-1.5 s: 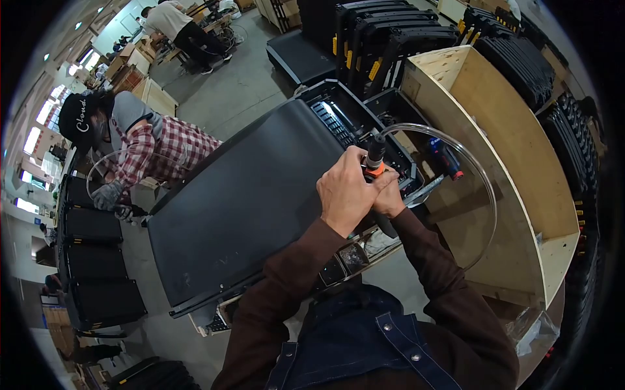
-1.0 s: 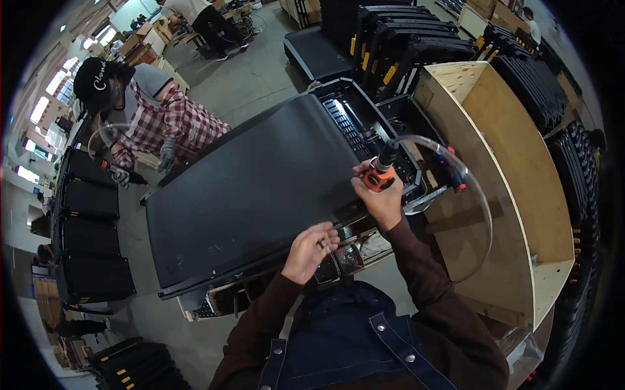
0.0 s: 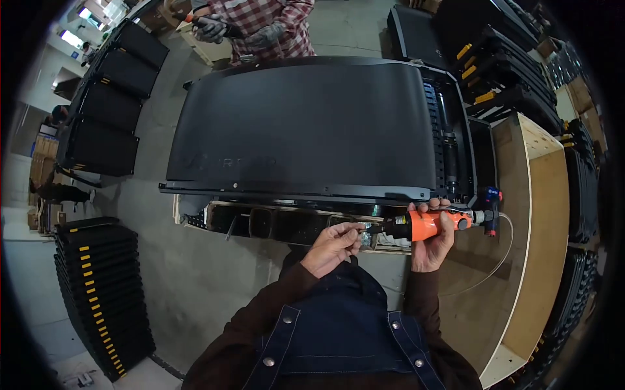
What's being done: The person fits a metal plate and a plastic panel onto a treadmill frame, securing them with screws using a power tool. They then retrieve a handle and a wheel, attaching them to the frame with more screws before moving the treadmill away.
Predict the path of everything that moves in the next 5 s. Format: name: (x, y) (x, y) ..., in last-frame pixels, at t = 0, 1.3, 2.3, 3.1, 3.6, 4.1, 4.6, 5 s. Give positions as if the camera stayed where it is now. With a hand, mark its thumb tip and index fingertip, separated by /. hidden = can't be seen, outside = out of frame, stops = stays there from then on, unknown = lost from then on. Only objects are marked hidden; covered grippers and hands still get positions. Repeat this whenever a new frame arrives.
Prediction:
orange pneumatic screwdriver: (428, 224) (192, 168) (206, 169) (203, 181) (147, 169) (140, 164) (141, 155) (126, 160)
small dark screw: hidden hidden hidden (179, 207) (170, 189) (164, 186) (158, 183) hidden
left hand: (354, 230)/(364, 228) (193, 187)/(192, 176) (217, 229)/(222, 225) (176, 210)/(177, 205) (167, 191)/(172, 189) (161, 187)/(166, 186) (156, 184)/(160, 182) (159, 177)/(159, 179)
right hand: (444, 215)/(445, 203) (187, 174)/(189, 160) (200, 162)/(204, 150) (201, 166)/(204, 162) (143, 168)/(150, 154) (137, 159)/(144, 149) (137, 149)/(145, 140) (124, 163)/(129, 148)

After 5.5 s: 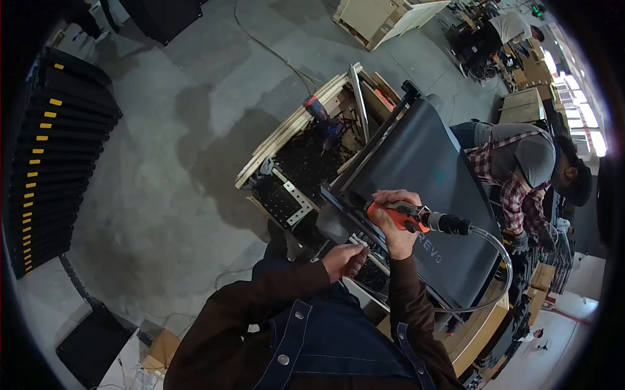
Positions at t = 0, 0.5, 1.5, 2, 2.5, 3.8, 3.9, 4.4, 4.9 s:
orange pneumatic screwdriver: (402, 215) (386, 208) (418, 335) (418, 314) (443, 330) hidden hidden hidden hidden
metal roller with black pulley: hidden hidden hidden hidden hidden (461, 311) (470, 321) (472, 365) (438, 380)
clear plastic wrap: hidden hidden hidden hidden hidden (469, 321) (479, 331) (477, 374) outside
left hand: (361, 242)/(368, 250) (378, 230)/(378, 236) (383, 237)/(378, 233) (426, 308)/(421, 309) (461, 344)/(460, 341) (476, 326)/(478, 324) (478, 327)/(480, 324) (470, 365)/(469, 363) (441, 380)/(440, 376)
right hand: (374, 211)/(390, 200) (364, 197)/(383, 180) (415, 335)/(418, 333) (416, 317)/(418, 309) (442, 335)/(439, 332) (464, 312)/(459, 313) (473, 322)/(470, 322) (467, 374)/(467, 374) outside

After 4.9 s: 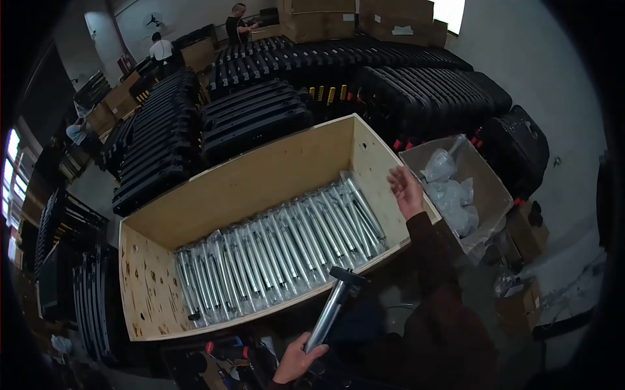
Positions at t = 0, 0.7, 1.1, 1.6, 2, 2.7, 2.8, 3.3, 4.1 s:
metal roller with black pulley: (325, 322) (316, 360) outside outside outside (280, 367) (279, 367) (275, 383) outside
black rubber drive belt: hidden outside (192, 367) (188, 371) (190, 372) outside outside outside outside
left hand: (327, 346)/(321, 343) outside outside outside outside outside outside outside outside
right hand: (404, 170)/(395, 173) outside (191, 358)/(188, 355) (192, 362)/(188, 359) (192, 364)/(187, 360) outside outside outside outside

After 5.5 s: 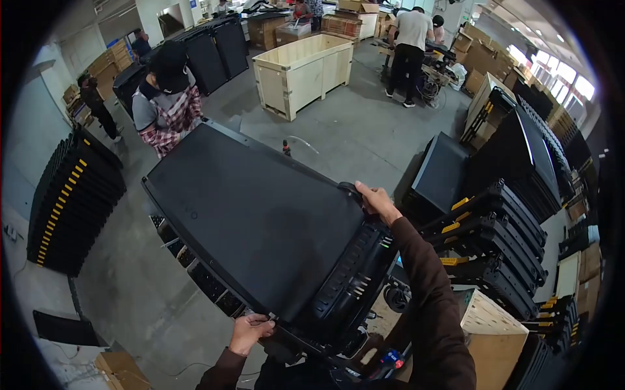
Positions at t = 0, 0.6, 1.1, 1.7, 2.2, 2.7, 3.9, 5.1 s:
metal roller with black pulley: (317, 253) (340, 270) stops
black rubber drive belt: (350, 190) (376, 208) (377, 205) stops
black bolt: hidden hidden hidden hidden hidden (351, 369) (283, 358) (257, 346)
left hand: (273, 324)/(269, 321) (299, 335)/(291, 335) (303, 332)/(296, 328) (301, 330)/(295, 329) (248, 330)/(247, 330) (255, 325)/(253, 326) (256, 326)/(254, 325) (249, 322)/(252, 322)
right hand: (359, 181)/(367, 200) (386, 207)/(390, 223) (387, 204)/(390, 218) (349, 347)/(349, 348) (345, 342)/(346, 342) (364, 365)/(361, 364) (287, 361)/(291, 361) (258, 346)/(259, 344)

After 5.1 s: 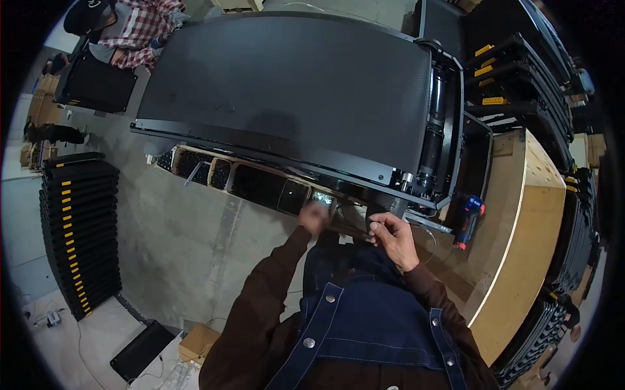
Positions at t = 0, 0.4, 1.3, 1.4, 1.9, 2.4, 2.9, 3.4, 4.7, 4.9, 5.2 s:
blue cordless drill with long bit: (470, 218) (470, 218) (470, 218) (470, 218) (470, 218) (470, 218) (474, 216) (471, 246) (480, 224) stops
black bolt: (372, 225) (362, 223) (426, 201) (433, 192) (422, 187) (431, 197) hidden hidden hidden hidden hidden
left hand: (324, 211)/(325, 210) (350, 217)/(353, 210) (420, 199)/(424, 192) (425, 187)/(432, 181) (414, 186)/(414, 181) (406, 186)/(415, 187) stops
right hand: (374, 223)/(372, 221) (368, 226)/(366, 226) (430, 207)/(431, 203) (436, 200)/(437, 196) (422, 195)/(425, 190) (447, 203)/(452, 196) (467, 219)/(471, 217) (462, 254)/(465, 242) (470, 236)/(471, 227) (470, 235)/(471, 226) (480, 235)/(480, 223)

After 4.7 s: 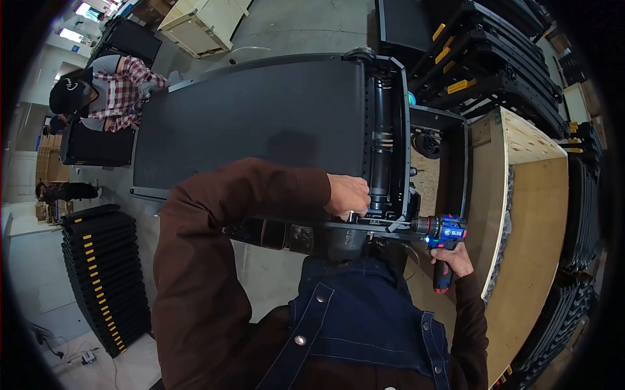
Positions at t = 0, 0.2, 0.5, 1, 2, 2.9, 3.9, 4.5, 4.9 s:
blue cordless drill with long bit: (445, 237) (445, 237) (452, 235) (457, 216) (457, 215) (457, 215) (457, 215) (457, 215) hidden
blue cordless drill with short bit: (413, 183) (413, 183) (413, 183) (413, 183) (441, 233) (383, 287) (468, 247) (500, 199) (501, 198)
left hand: (345, 217)/(355, 214) (344, 217)/(354, 213) (346, 217)/(357, 213) (343, 219)/(358, 206) (279, 239)/(278, 236) (292, 242)/(299, 241) (436, 189)/(437, 195) (413, 165)/(408, 163) (410, 186)/(406, 180)
right hand: (432, 253)/(436, 241) (433, 252)/(437, 240) (445, 250)/(448, 234) (448, 220)/(456, 215) (446, 213)/(443, 195) (359, 301)/(363, 279) (469, 250)/(473, 226) (495, 197)/(494, 187) (500, 193)/(497, 184)

